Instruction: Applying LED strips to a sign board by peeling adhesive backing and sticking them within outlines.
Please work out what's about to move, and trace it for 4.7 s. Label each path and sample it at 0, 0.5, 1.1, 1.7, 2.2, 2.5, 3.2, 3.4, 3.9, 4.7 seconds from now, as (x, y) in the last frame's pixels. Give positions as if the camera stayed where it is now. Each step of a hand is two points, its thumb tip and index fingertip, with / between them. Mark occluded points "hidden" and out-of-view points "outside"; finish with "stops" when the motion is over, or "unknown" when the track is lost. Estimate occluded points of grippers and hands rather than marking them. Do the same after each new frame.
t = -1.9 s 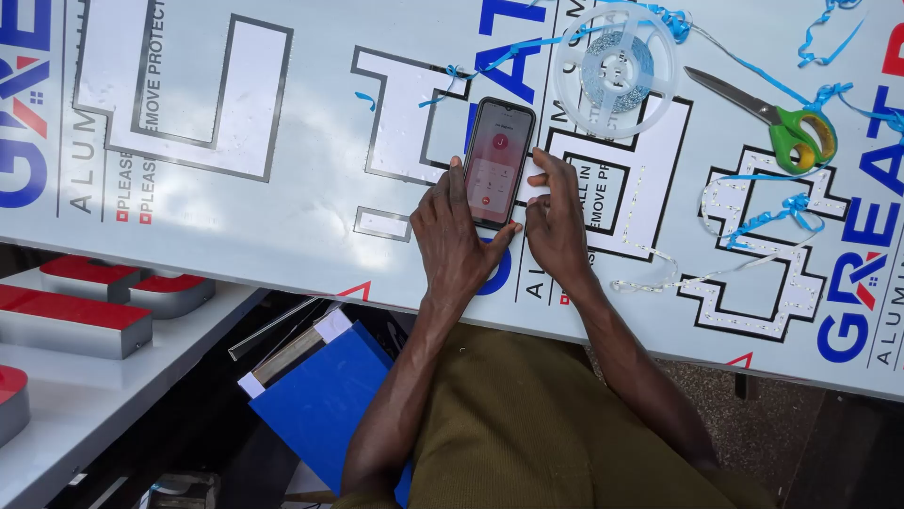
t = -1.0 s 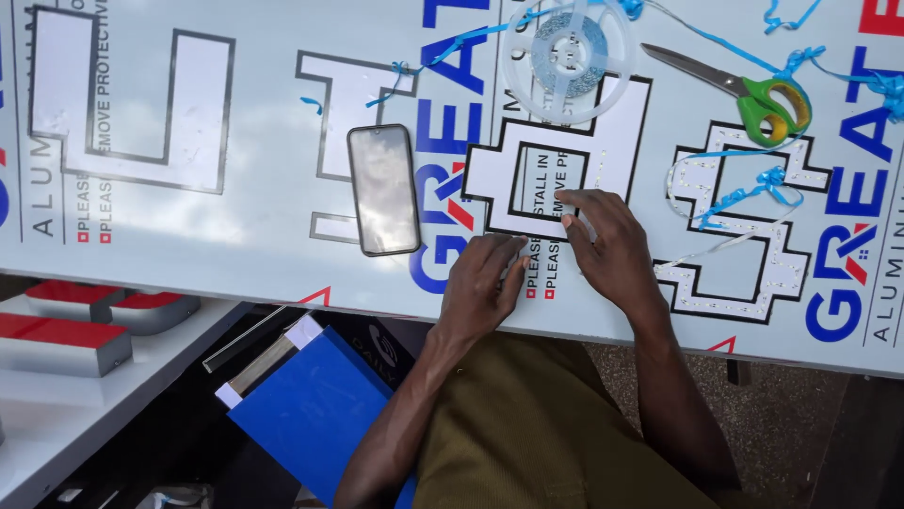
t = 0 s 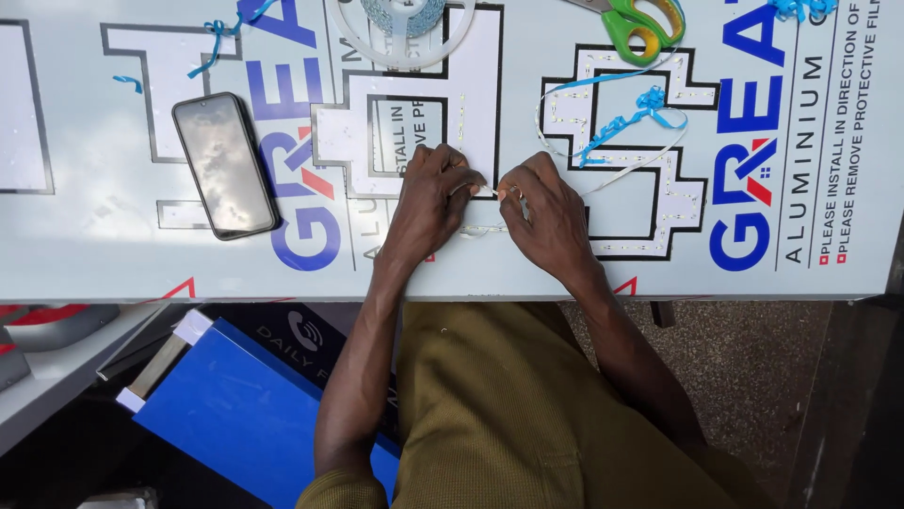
white LED strip with blue backing: (489, 194) (476, 181) (485, 176) (487, 171) (495, 167) (495, 178) (497, 125) (494, 116) stops
left hand: (476, 186)/(482, 187) (470, 177)/(473, 176) (471, 178)/(472, 179) (472, 179)/(471, 174) (459, 194)/(477, 188) (459, 198)/(476, 191) stops
right hand: (507, 197)/(502, 195) (503, 180)/(501, 177) (490, 170)/(487, 163) (487, 167)/(483, 162) (493, 164)/(484, 154) (501, 192)/(490, 163) (491, 121)/(493, 117) (484, 114)/(484, 112) stops

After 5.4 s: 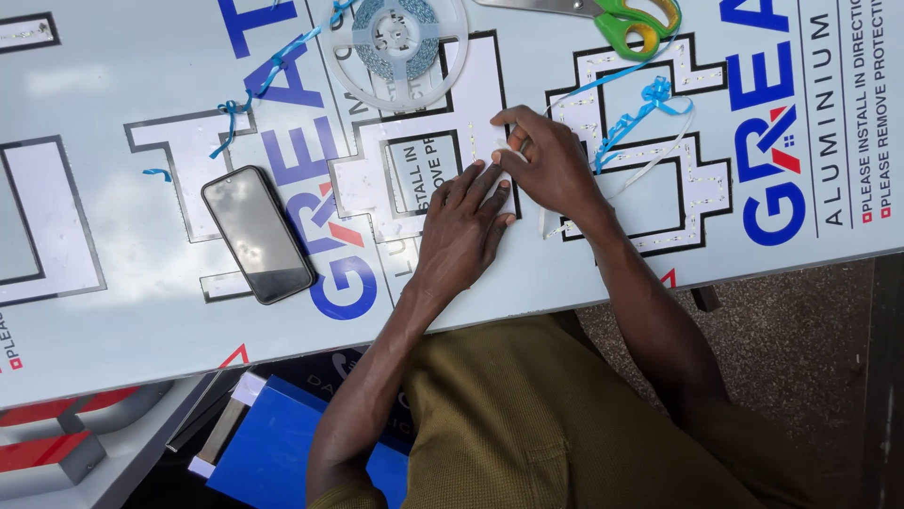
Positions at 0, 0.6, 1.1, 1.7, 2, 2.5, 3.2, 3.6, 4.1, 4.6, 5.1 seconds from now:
white LED strip with blue backing: (511, 148) (542, 142) (498, 101) (500, 78) (501, 67) (512, 27) (525, 21) (500, 26) (486, 9) (482, 14) (478, 22)
left hand: (511, 215)/(506, 186) (519, 145)/(522, 138) (483, 89)/(491, 75) (491, 57)/(499, 57) (487, 48)/(501, 45) (491, 22)/(491, 28) (495, 41)/(497, 33) (486, 32)/(485, 21) (475, 19)/(467, 20) (470, 31)/(462, 28) (467, 43)/(462, 30)
right hand: (506, 155)/(496, 119) (544, 162)/(541, 116) (491, 187)/(479, 181) (479, 186)/(495, 134) (474, 191)/(494, 130) (466, 170)/(490, 109) (469, 112)/(482, 78) (498, 72)/(492, 39) (475, 53)/(482, 18) (485, 45)/(477, 46) (488, 47)/(479, 48)

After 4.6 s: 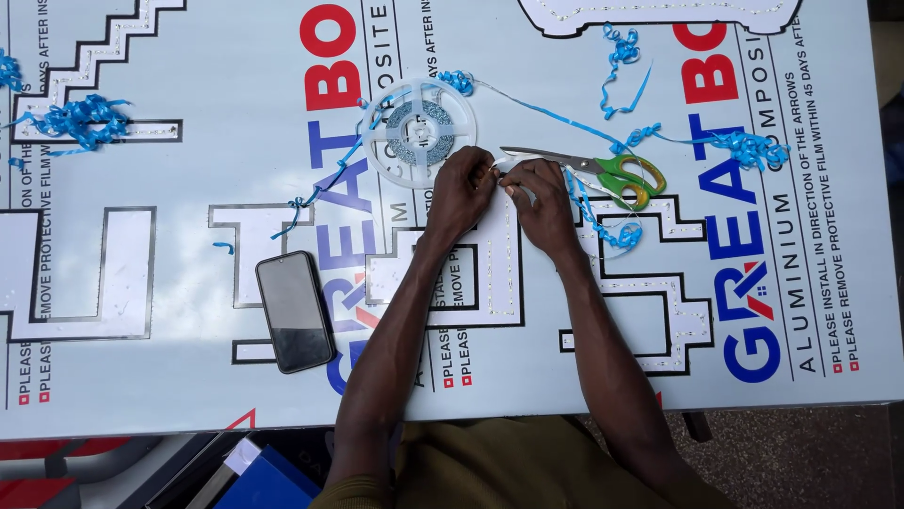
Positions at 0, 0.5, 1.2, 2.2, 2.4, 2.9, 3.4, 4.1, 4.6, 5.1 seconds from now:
white LED strip with blue backing: (508, 161) (504, 166) (500, 170) (493, 168) (490, 170) (488, 167) (490, 179) (481, 168) (486, 177) (479, 181)
left hand: (498, 171)/(492, 168) (494, 178)/(491, 169) (485, 184)/(485, 175) (484, 182)/(484, 170) (479, 182)/(480, 170) (479, 173)/(468, 152) (489, 201)/(477, 164) (474, 173)/(452, 145) (488, 200)/(476, 166) (473, 187)/(454, 159)
right hand: (508, 183)/(501, 183) (510, 184)/(503, 184) (522, 190)/(502, 191) (508, 184)/(503, 182) (508, 183)/(498, 183) (495, 187)/(488, 185) stops

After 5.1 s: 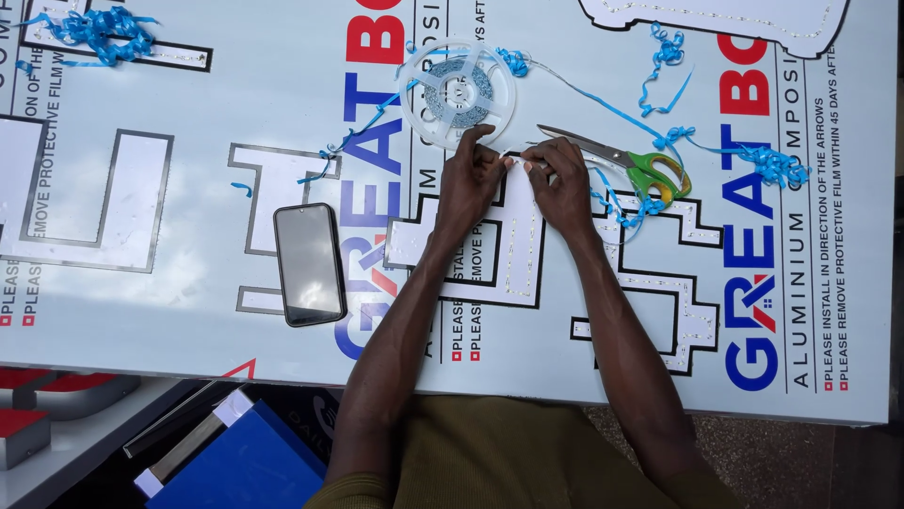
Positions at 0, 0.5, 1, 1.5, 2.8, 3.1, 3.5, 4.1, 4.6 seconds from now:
left hand: (509, 160)/(494, 129) (508, 141)/(491, 118) (515, 162)/(504, 136) (514, 162)/(503, 139) (503, 161)/(489, 130) (506, 157)/(490, 130) (508, 160)/(497, 136) (511, 173)/(510, 140) (509, 180)/(500, 147)

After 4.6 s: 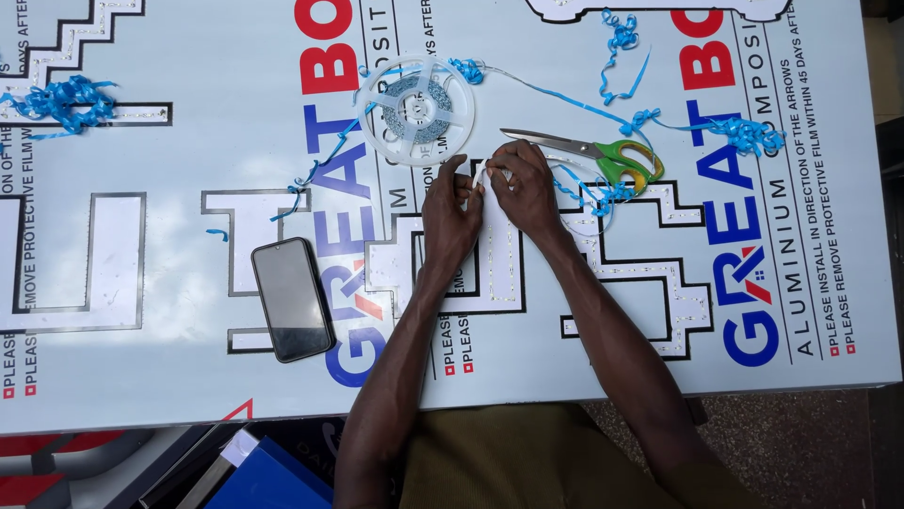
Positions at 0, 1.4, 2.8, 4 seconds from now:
white LED strip with blue backing: (479, 175) (491, 200) stops
left hand: (479, 190)/(465, 159) (485, 169)/(488, 168) (486, 167)/(485, 168) (477, 171)/(485, 175)
right hand: (493, 166)/(488, 168) (500, 214)/(503, 205) (503, 218)/(497, 214) (499, 228)/(493, 223)

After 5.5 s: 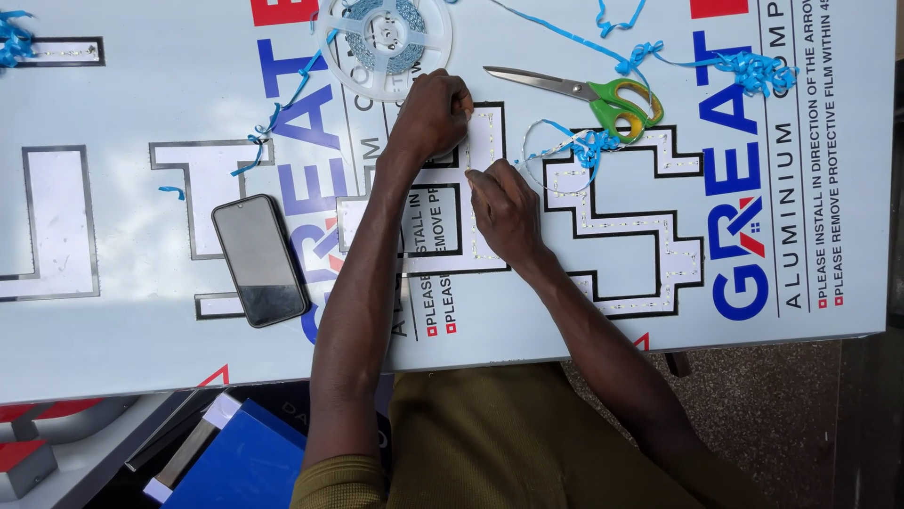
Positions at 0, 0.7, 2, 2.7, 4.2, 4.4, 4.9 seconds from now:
white LED strip with blue backing: (470, 153) (467, 161) (482, 220) (492, 238) (442, 172) (441, 174) (429, 172)
left hand: (452, 116)/(467, 118) (465, 136)/(464, 107) (483, 190)/(468, 202) (474, 204)/(474, 203) (423, 166)/(425, 177) (421, 169)/(417, 179) (396, 166)/(391, 178)
right hand: (475, 179)/(469, 172) (474, 183)/(467, 176) (487, 244)/(481, 233) (501, 192)/(472, 177) (464, 172)/(464, 168) stops

